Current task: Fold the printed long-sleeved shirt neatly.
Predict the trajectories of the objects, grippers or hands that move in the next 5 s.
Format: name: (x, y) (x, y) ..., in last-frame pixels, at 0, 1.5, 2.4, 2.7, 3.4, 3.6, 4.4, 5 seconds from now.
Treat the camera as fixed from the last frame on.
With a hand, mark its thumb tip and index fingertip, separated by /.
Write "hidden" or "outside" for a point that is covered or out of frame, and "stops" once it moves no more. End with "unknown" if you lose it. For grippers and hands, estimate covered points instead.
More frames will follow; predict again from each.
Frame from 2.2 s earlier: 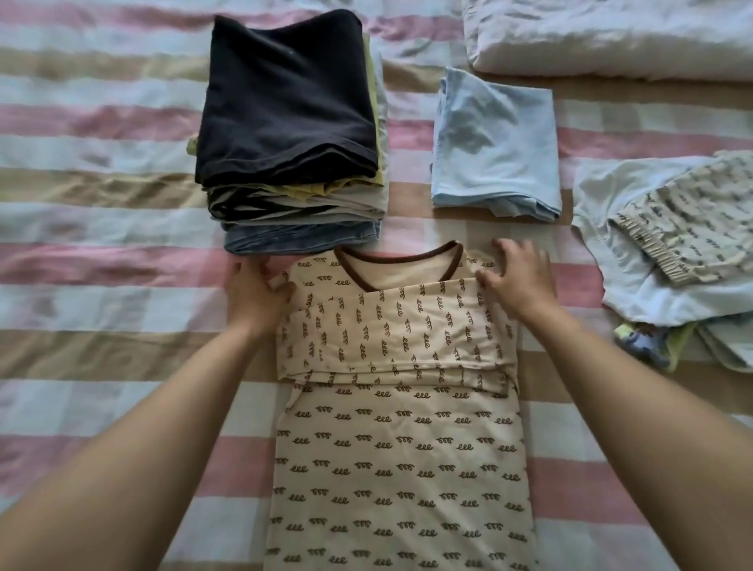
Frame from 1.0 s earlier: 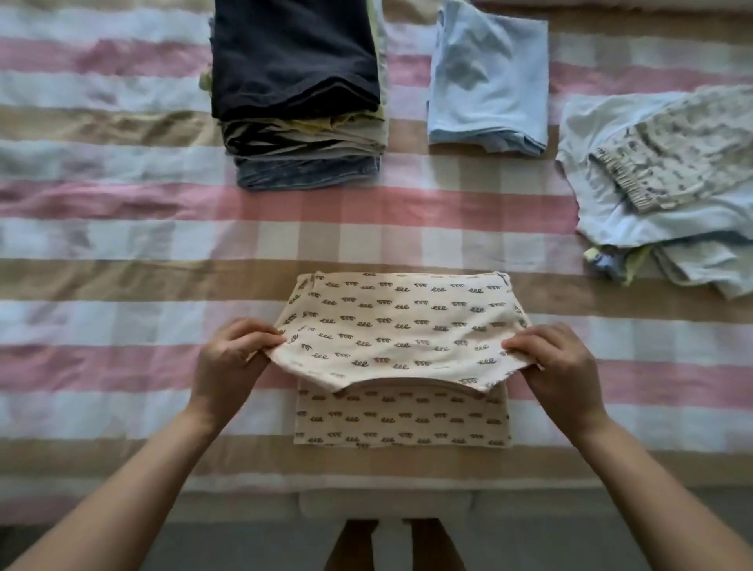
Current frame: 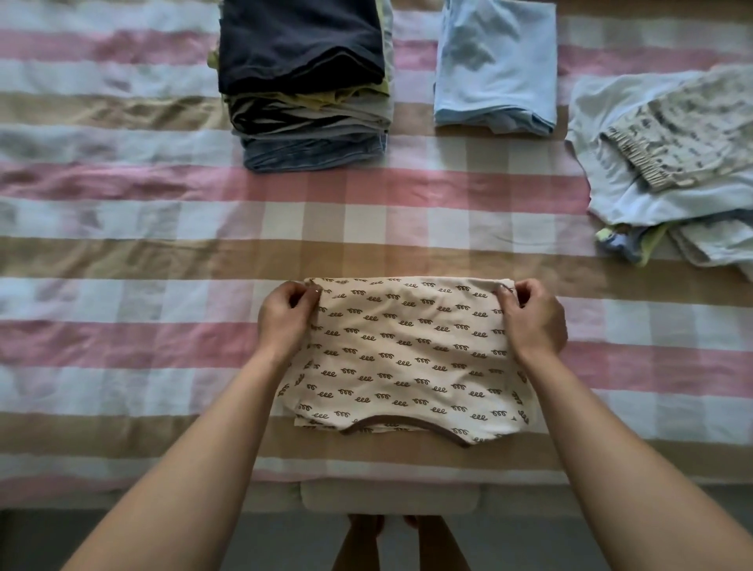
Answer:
beige printed long-sleeved shirt: (408, 351) (396, 307) (406, 293) (349, 309) (343, 319) stops
left hand: (315, 287)/(318, 299) (507, 261)/(494, 252) (408, 228)/(415, 212) (305, 248)/(306, 238) (305, 244)/(298, 250) (293, 244)/(298, 250) (280, 243)/(286, 256) (277, 298)/(283, 319)
right hand: (499, 282)/(506, 291) (515, 340)/(526, 334) (390, 373)/(406, 354) (311, 390)/(303, 364) (382, 248)/(398, 244) (384, 247)/(392, 250) (390, 247)/(394, 251) (391, 350)/(392, 350)

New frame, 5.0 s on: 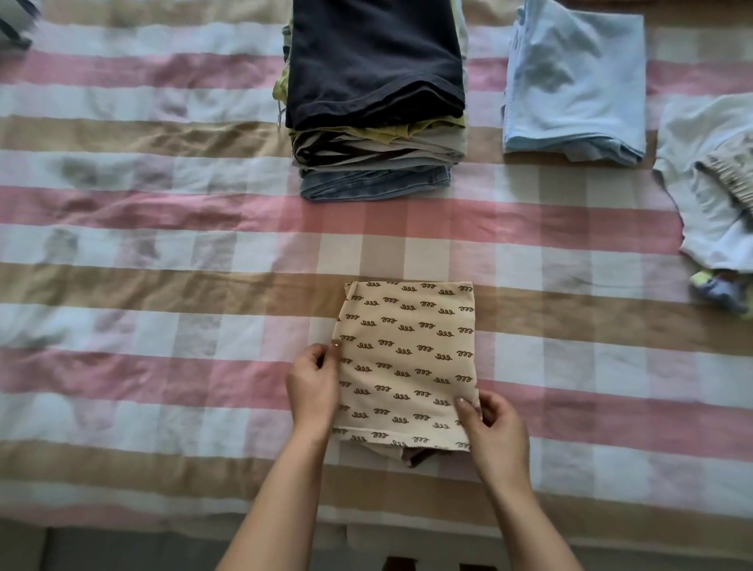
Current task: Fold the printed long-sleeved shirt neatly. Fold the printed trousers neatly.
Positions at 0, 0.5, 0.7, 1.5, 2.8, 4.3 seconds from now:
beige printed long-sleeved shirt: (407, 365) (414, 373) (455, 384) (621, 19) (583, 83) (583, 83)
beige printed trousers: (732, 171) (732, 171) (732, 171) (732, 171) outside (507, 343)
left hand: (335, 339)/(341, 361) (388, 403)/(384, 397) (438, 426)/(432, 411) (575, 39)/(584, 12) outside (315, 401)/(296, 362)
right hand: (455, 400)/(457, 400) (462, 385)/(461, 387) (504, 392)/(499, 395) (673, 35)/(668, 37) outside (474, 416)/(459, 386)

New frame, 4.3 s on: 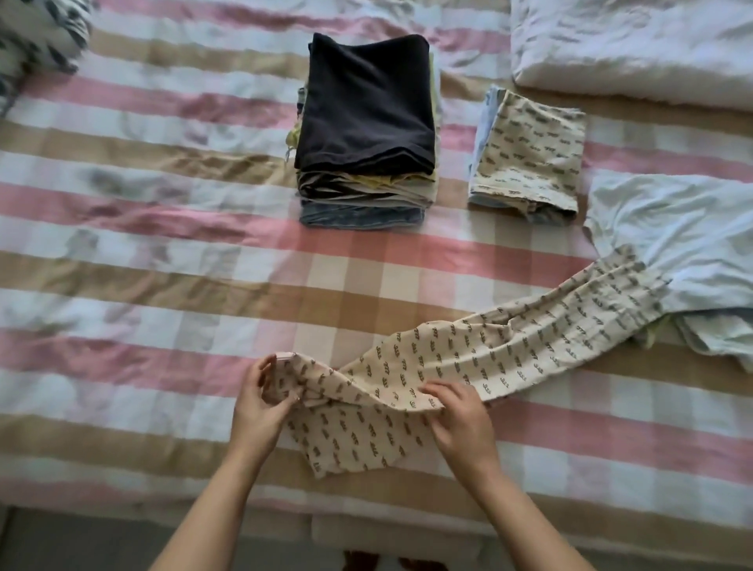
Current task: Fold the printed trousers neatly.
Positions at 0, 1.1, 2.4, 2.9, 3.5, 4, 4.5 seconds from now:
beige printed trousers: (465, 359) (431, 350) (392, 348) (381, 350) (391, 343) (428, 348) (397, 326)
left hand: (297, 393)/(284, 358) (272, 369)/(256, 360) (466, 377)/(464, 365) (497, 355)/(507, 348) (468, 329)/(469, 324) (251, 294)/(242, 269) (236, 269)/(232, 262)
right hand: (427, 412)/(417, 386) (472, 362)/(476, 354) (486, 359)/(491, 349) (582, 325)/(588, 334) (532, 308)/(526, 303) (341, 298)/(337, 289) (292, 247)/(292, 250)

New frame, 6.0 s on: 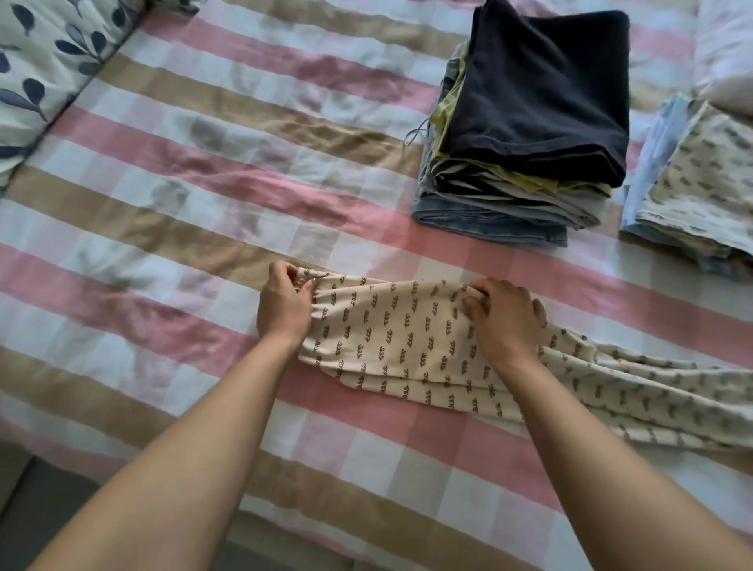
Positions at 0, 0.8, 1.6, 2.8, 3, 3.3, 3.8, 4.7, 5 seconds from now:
beige printed trousers: (471, 359) (503, 357) (500, 374) (477, 348) (480, 347) (482, 347) (521, 373) (550, 390) (550, 390)
left hand: (309, 279)/(292, 273) (366, 368)/(364, 374) (442, 280)/(426, 285) (630, 368)/(611, 355) (628, 361)/(611, 356) (643, 353)/(627, 348) (720, 388)/(683, 389) (562, 380)/(559, 337) (422, 319)/(408, 276)
right hand: (467, 290)/(467, 288) (537, 397)/(538, 404) (512, 301)/(513, 307) outside outside outside outside (635, 425)/(655, 378) (505, 383)/(507, 357)

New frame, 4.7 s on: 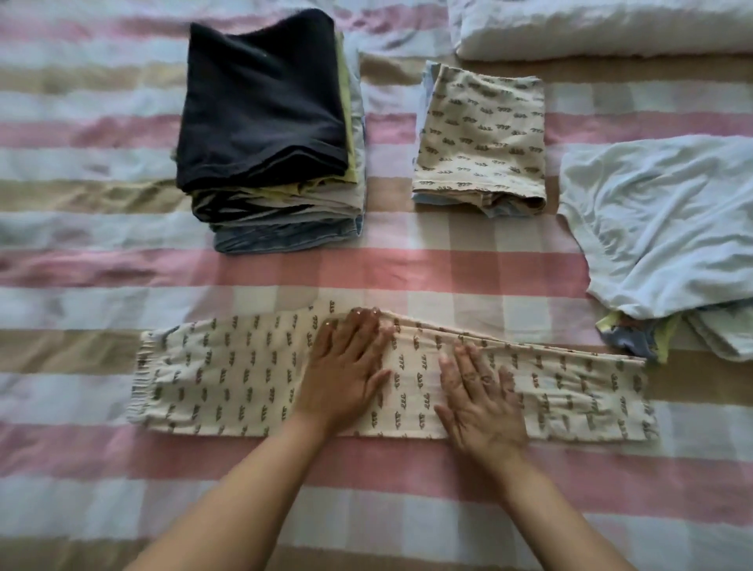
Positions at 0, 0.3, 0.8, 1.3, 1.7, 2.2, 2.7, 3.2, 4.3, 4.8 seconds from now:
beige printed trousers: (400, 379) (400, 379) (400, 379) (344, 373) (400, 379) (446, 383) (446, 383) (477, 390) (355, 377) (361, 376)
left hand: (386, 364)/(382, 322) (235, 351)/(224, 311) (184, 364)/(157, 326) (181, 372)/(175, 354) (266, 388)/(279, 356) (364, 377)/(354, 329) (488, 406)/(489, 381) (613, 401)/(610, 386) (286, 356)/(293, 359) (318, 367)/(315, 352)
right hand: (440, 389)/(450, 337) (327, 386)/(342, 356) (231, 394)/(230, 348) (153, 364)/(161, 357) (317, 349)/(331, 356) (366, 368)/(379, 335) (538, 389)/(540, 364) (628, 405)/(638, 406) (435, 374)/(450, 359) (415, 377)/(419, 374)

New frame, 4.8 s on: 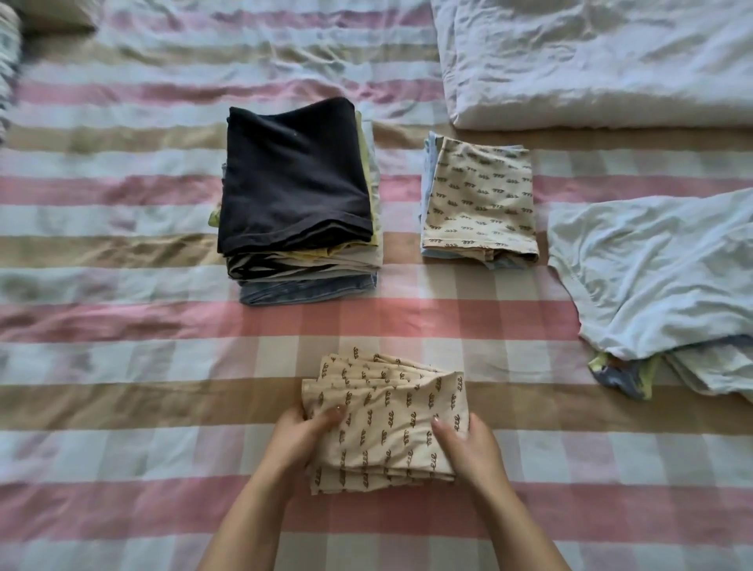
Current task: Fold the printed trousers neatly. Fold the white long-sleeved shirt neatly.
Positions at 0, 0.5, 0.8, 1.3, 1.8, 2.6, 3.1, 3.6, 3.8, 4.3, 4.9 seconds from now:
beige printed trousers: (386, 421) (507, 219) (485, 186) (483, 193) stops
white long-sleeved shirt: (659, 271) (659, 271) (659, 271) (659, 271) (659, 271) (705, 272) (647, 350) outside outside (446, 569) (473, 567)
left hand: (345, 414)/(341, 399) (445, 226)/(449, 203) (441, 168)/(437, 158) (487, 201)/(479, 165) (579, 299)/(579, 290) (620, 299)/(625, 296) (658, 418)/(696, 394) unknown
right hand: (433, 420)/(436, 415) (555, 225)/(561, 222) (536, 187)/(539, 191) (493, 196)/(507, 166) (621, 298)/(614, 297) (714, 317)/(683, 325) outside unknown

